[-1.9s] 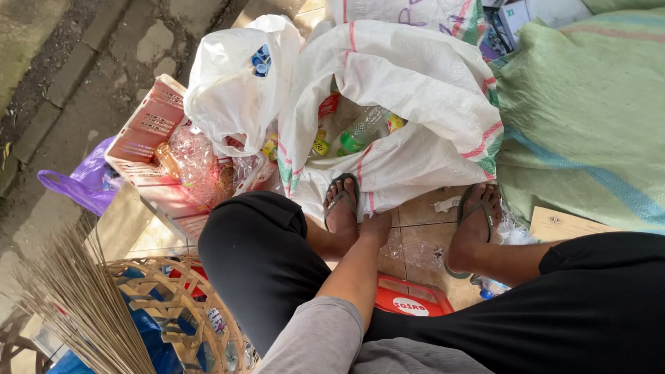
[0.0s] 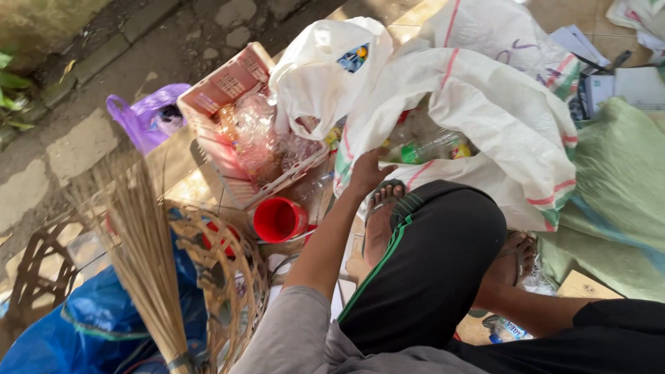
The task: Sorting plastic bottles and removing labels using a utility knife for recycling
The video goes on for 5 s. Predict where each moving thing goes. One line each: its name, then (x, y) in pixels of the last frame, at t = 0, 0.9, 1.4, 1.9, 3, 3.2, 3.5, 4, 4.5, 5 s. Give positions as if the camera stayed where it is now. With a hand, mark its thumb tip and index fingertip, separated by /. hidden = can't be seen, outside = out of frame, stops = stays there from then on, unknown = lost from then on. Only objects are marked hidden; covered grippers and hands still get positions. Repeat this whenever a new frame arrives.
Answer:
clear plastic bottle: (436, 148) (428, 133) (370, 124) (365, 129) (256, 261) (255, 270) (266, 275) (265, 270) (276, 263) (275, 263)
red utility knife: hidden hidden hidden outside (299, 215) (288, 228) (294, 250) (295, 241) (291, 249) (293, 242)
green bottle label: hidden hidden (388, 120) (391, 125) (275, 247) (272, 258) (281, 264) (279, 261) (288, 254) (286, 256)
green bottle cap: (408, 154) (405, 126) (420, 113) (450, 118) (296, 241) (287, 247) (293, 256) (294, 251) (297, 254) hidden
left hand: (395, 170)/(388, 151) (417, 156)/(432, 135) (375, 127)/(365, 127) (364, 138)/(372, 137) (253, 258)/(274, 244) (249, 269)/(272, 253) (257, 274)/(282, 262) (254, 268)/(280, 258) (268, 261)/(293, 253) (265, 264)/(290, 256)

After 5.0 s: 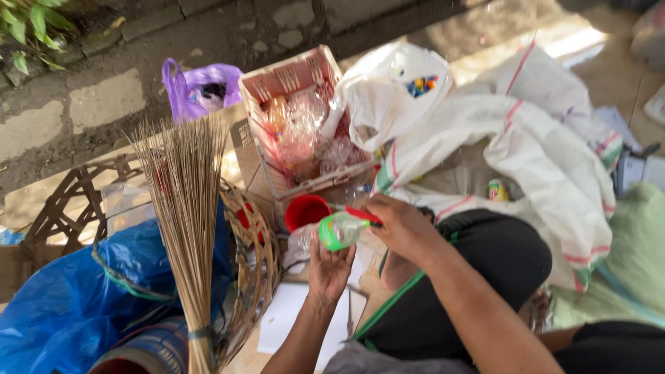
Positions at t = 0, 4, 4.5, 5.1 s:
clear plastic bottle: (328, 234) (300, 195) (311, 198) (313, 210)
red utility knife: (362, 215) hidden hidden (515, 169)
green bottle label: (331, 233) (318, 204) hidden hidden
left hand: (310, 235)/(334, 234) (320, 205)/(299, 201) (321, 212)/(301, 195) (314, 224)/(300, 198)

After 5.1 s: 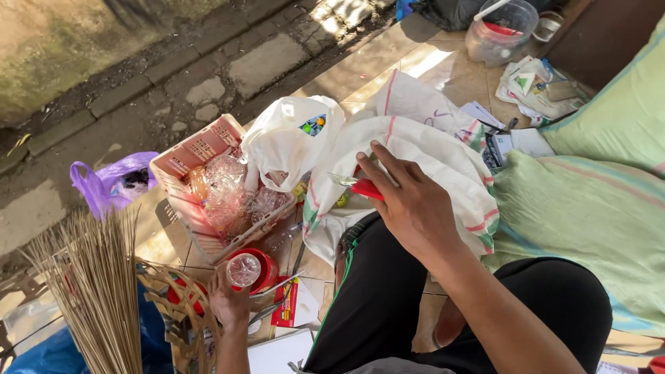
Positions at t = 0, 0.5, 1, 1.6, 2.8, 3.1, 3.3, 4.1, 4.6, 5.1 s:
clear plastic bottle: (243, 271) (236, 265) (207, 267) (210, 226) (394, 195) (399, 184) (399, 182) (391, 190) (402, 194) (405, 200)
red utility knife: (362, 187) (378, 187) (424, 193) (430, 203) (429, 194) (429, 197) (437, 197) (420, 201) (429, 197) (431, 201)
green bottle label: hidden hidden hidden hidden (383, 166) (396, 161) (394, 165) (386, 171) (399, 172) (403, 180)
left hand: (249, 285)/(226, 263) (246, 275)/(222, 260) (232, 273)/(198, 265) (234, 227)/(194, 221) (377, 192)/(400, 175) (373, 185)/(379, 156) (364, 175)/(371, 165) (374, 171)/(372, 160) (394, 173)/(391, 158) (405, 176)/(398, 166)
right hand: (371, 196)/(363, 156) (382, 193)/(379, 161) (414, 199)/(416, 171) (423, 210)/(420, 182) (407, 202)/(421, 188) (408, 212)/(430, 189) (405, 222)/(443, 185) (420, 205)/(421, 198) (428, 201)/(436, 194) (431, 206)/(441, 199)

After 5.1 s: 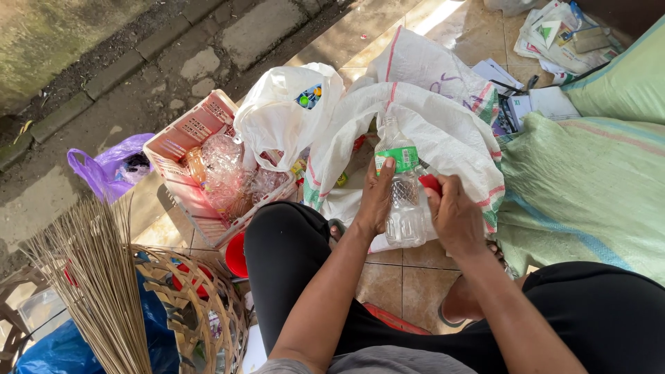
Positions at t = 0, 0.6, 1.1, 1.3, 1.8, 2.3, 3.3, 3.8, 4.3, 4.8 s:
clear plastic bottle: (400, 182) (394, 185) (411, 198) (411, 196) (405, 193) (410, 191) (421, 197) (420, 193) (426, 195) (418, 200)
red utility knife: (428, 182) (543, 146) (459, 186) (459, 186) (463, 194) (461, 191) (470, 182) (469, 179) (457, 180) (454, 185)
green bottle label: (397, 160) (397, 159) (418, 173) (418, 171) (412, 168) (417, 168) (426, 176) (414, 163) (394, 167) (382, 173)
left hand: (397, 158)/(392, 144) (386, 160)/(400, 157) (418, 182)/(412, 152) (416, 178)/(411, 151) (406, 172)/(403, 148) (418, 177)/(417, 146) (424, 177)/(424, 148) (406, 153)/(417, 140) (384, 161)/(396, 164) (372, 169)/(383, 176)
right hand: (427, 187)/(439, 178) (531, 153)/(545, 153) (424, 195)/(443, 180) (430, 190)/(442, 183) (453, 191)/(463, 188) (449, 190)/(459, 183) (441, 181)/(455, 174) (450, 176)/(453, 171) (417, 200)/(444, 171) (410, 207)/(438, 182)

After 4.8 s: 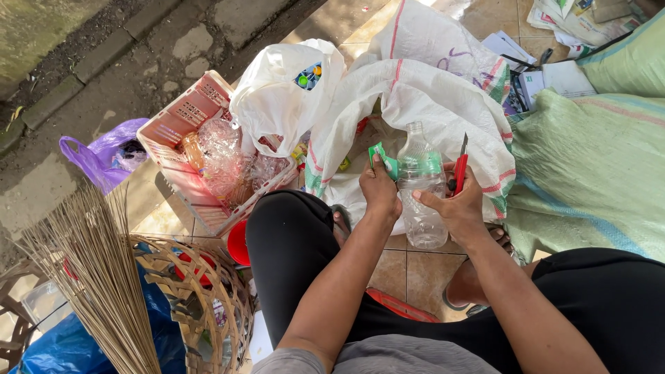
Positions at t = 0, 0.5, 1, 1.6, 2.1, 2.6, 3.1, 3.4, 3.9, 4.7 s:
clear plastic bottle: (422, 187) (427, 180) (436, 176) (459, 185) (463, 180) (461, 176) (446, 180) (433, 184) (437, 200) (420, 220)
red utility knife: (460, 170) (460, 170) (468, 167) (487, 164) (494, 154) (492, 152) (477, 160) (464, 168) (463, 182) (443, 201)
green bottle label: (384, 159) (393, 151) (388, 168) (353, 137) (292, 152) (301, 149) hidden hidden hidden hidden
left hand: (373, 154)/(385, 161) (382, 144)/(396, 146) (407, 150)/(408, 164) (345, 141)/(337, 140) (285, 140)/(293, 136) (297, 149)/(298, 133) (309, 150)/(303, 130) (303, 111)/(281, 71) (417, 160)/(390, 137) (412, 193)/(412, 185)
right hand: (414, 194)/(443, 167) (422, 189)/(441, 171) (417, 182)/(450, 165) (469, 177)/(453, 158) (468, 175)/(463, 142) (467, 175)/(465, 156) (448, 179)/(457, 159) (423, 202)/(467, 142) (420, 209)/(496, 166) (413, 224)/(474, 179)

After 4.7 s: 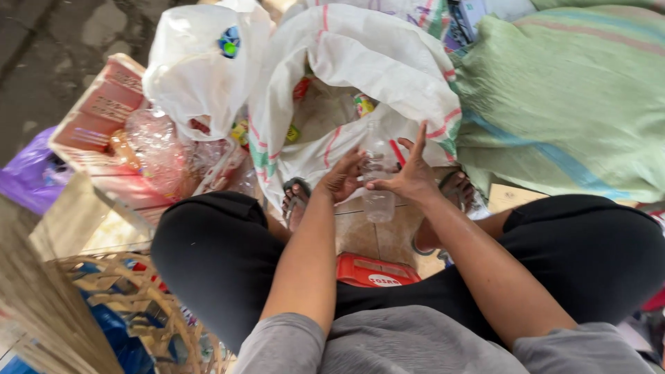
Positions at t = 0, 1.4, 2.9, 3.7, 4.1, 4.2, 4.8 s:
clear plastic bottle: (378, 177) (368, 206) (358, 218) stops
red utility knife: (397, 153) (388, 202) (376, 209) (370, 211) (371, 209) (358, 208) (359, 212)
left hand: (365, 151)/(366, 142) (350, 212)/(351, 195) (346, 229)/(344, 197) (349, 227)/(347, 205) stops
right hand: (371, 183)/(424, 123) (394, 206)/(400, 205) (381, 211)/(388, 209) (382, 215)/(385, 214) (377, 209)/(385, 213) (369, 209)/(378, 211) (370, 215)/(373, 215)

